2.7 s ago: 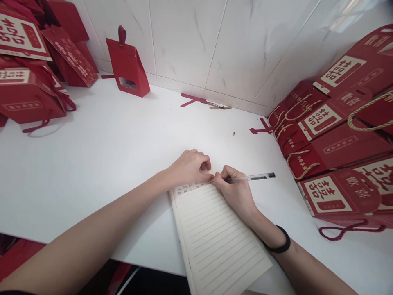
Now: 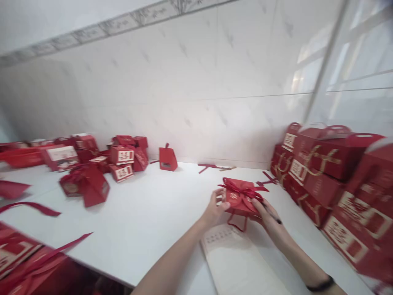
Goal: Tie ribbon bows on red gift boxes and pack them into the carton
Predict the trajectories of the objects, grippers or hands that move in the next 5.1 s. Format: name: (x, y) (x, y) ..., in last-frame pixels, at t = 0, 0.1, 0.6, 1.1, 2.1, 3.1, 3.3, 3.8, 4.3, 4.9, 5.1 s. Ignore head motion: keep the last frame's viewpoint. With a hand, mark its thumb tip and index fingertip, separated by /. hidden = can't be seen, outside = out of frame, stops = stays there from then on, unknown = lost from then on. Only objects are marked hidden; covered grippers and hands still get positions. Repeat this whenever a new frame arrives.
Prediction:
red gift box with ribbon bow: (241, 199) (239, 203) (235, 206) (233, 201) (232, 203) (228, 203) (227, 203) (228, 203) (222, 208) (223, 213) (226, 215)
pen with black cap: (271, 214) (266, 216) (270, 216) (262, 225) stops
left hand: (229, 203)/(222, 191) (228, 203)/(223, 193) (226, 202)/(220, 193) (217, 185)/(217, 188) (222, 190)/(219, 196) (178, 180)/(179, 184) (196, 180)/(194, 178) (217, 188)/(212, 195) (212, 182)/(207, 191) (210, 183)/(205, 191) (214, 190)/(206, 196)
right hand: (251, 199)/(250, 201) (248, 201)/(251, 208) (254, 200)/(252, 200) (254, 183)/(247, 188) (243, 191)/(239, 181) (292, 183)/(288, 184) (269, 179)/(263, 187) (238, 195)/(244, 203) (243, 191)/(245, 198) (241, 199)/(240, 200) (249, 196)/(248, 196)

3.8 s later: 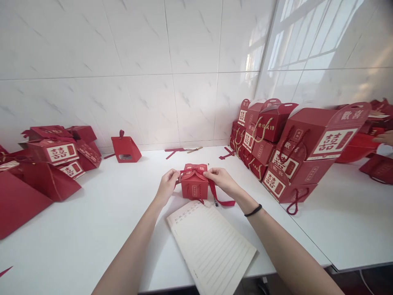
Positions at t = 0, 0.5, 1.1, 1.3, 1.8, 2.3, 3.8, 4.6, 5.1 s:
red gift box with ribbon bow: (195, 183) (188, 189) (190, 193) (192, 194) (195, 197) stops
left hand: (181, 171)/(177, 179) (174, 166)/(170, 176) (173, 167)/(170, 177) (178, 173)/(170, 182) (183, 179)/(177, 190) (181, 188)/(172, 194) (185, 183)/(178, 188) (193, 173)/(200, 175) (183, 186)/(183, 187)
right hand: (201, 173)/(207, 178) (205, 168)/(208, 174) (204, 176)/(203, 177) (210, 171)/(210, 172) (204, 178)/(212, 188) (207, 183)/(212, 189) (195, 178)/(194, 182) (195, 180)/(193, 174) (195, 178)/(192, 175)

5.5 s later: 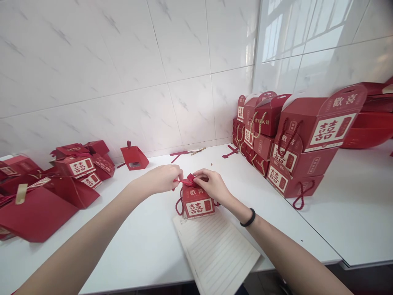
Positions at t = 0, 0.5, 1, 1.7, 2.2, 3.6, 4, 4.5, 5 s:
left hand: (175, 181)/(180, 182) (176, 178)/(181, 183) (187, 173)/(191, 177) (193, 171)/(191, 172) (192, 175)/(193, 177) (192, 178)/(194, 183) (191, 176)/(192, 180) (191, 177)/(190, 182) (195, 178)/(191, 181)
right hand: (195, 180)/(192, 177) (196, 179)/(192, 178) (196, 179)/(191, 177) (195, 182)/(196, 175) (193, 182)/(203, 179) (196, 181)/(199, 181) stops

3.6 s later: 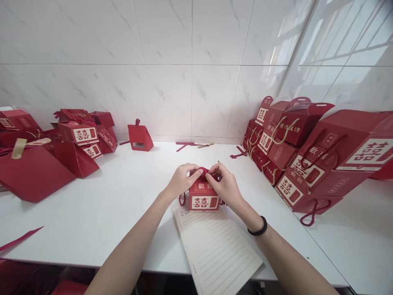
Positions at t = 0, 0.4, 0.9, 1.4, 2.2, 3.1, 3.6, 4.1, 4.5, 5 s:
left hand: (203, 171)/(203, 176) (203, 168)/(202, 172) (203, 170)/(200, 174) (208, 171)/(201, 174) (200, 173)/(190, 175) (200, 174)/(192, 179) (197, 175)/(189, 181) (199, 177)/(188, 180) (196, 179)/(189, 182) (195, 179)/(187, 180)
right hand: (208, 174)/(210, 175) (209, 173)/(211, 175) (208, 173)/(210, 175) (208, 173)/(208, 175) (210, 175)/(209, 179) (208, 172)/(222, 188) (210, 178)/(215, 181) (208, 171)/(213, 177) (210, 176)/(216, 175) (215, 180)/(221, 179)

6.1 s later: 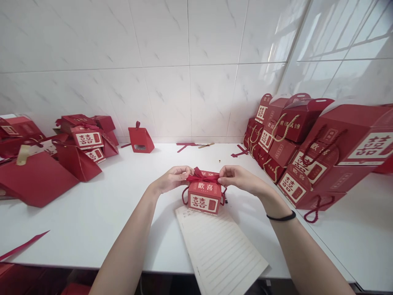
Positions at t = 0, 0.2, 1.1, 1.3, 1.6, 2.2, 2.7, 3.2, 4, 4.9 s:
red gift box with ribbon bow: (204, 193) (205, 193) (205, 194) (205, 193) (207, 192) (198, 202) (195, 214) (201, 212) (217, 234) (221, 250)
lined notepad: (218, 248) (218, 248) (218, 248) (218, 248) (218, 248) (218, 248) (218, 248) outside (148, 251) (152, 247)
left hand: (192, 175)/(188, 178) (192, 177)/(189, 177) (192, 183)/(185, 179) (191, 176)/(189, 174) (211, 196)/(191, 171) (199, 212)/(180, 170) (180, 225)/(194, 170) (148, 292)/(131, 267) (124, 261)/(134, 262) (203, 235)/(213, 232)
right hand: (216, 181)/(221, 181) (217, 182)/(220, 181) (221, 187)/(234, 178) (228, 179)/(231, 178) (218, 172)/(219, 181) (220, 201)/(214, 193) (200, 244)/(199, 219) (205, 224)/(195, 213) (227, 257)/(215, 238) (230, 289)/outside

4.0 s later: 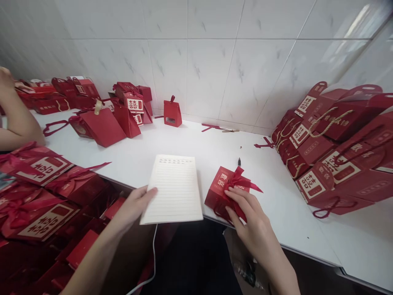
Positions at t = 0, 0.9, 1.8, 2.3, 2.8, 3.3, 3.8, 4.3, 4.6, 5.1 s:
red gift box with ribbon bow: (226, 193) (228, 201) (233, 203) (233, 203) (231, 204) stops
lined notepad: (174, 188) (184, 179) stops
left hand: (160, 187)/(163, 193) (217, 187)/(225, 188) (235, 193)/(231, 194) (236, 194)/(231, 197) (220, 188)/(224, 188) (220, 190)/(226, 188) (215, 188)/(220, 187) (223, 184)/(214, 198) (221, 187)/(209, 200) (218, 186)/(211, 200)
right hand: (231, 206)/(225, 192) (231, 219)/(228, 223) (271, 231)/(256, 219) (263, 212)/(264, 232) (245, 183)/(239, 179) (246, 186)/(245, 187) (247, 187)/(246, 187) (249, 174)/(261, 199) (247, 178)/(256, 198) (250, 186)/(254, 200)

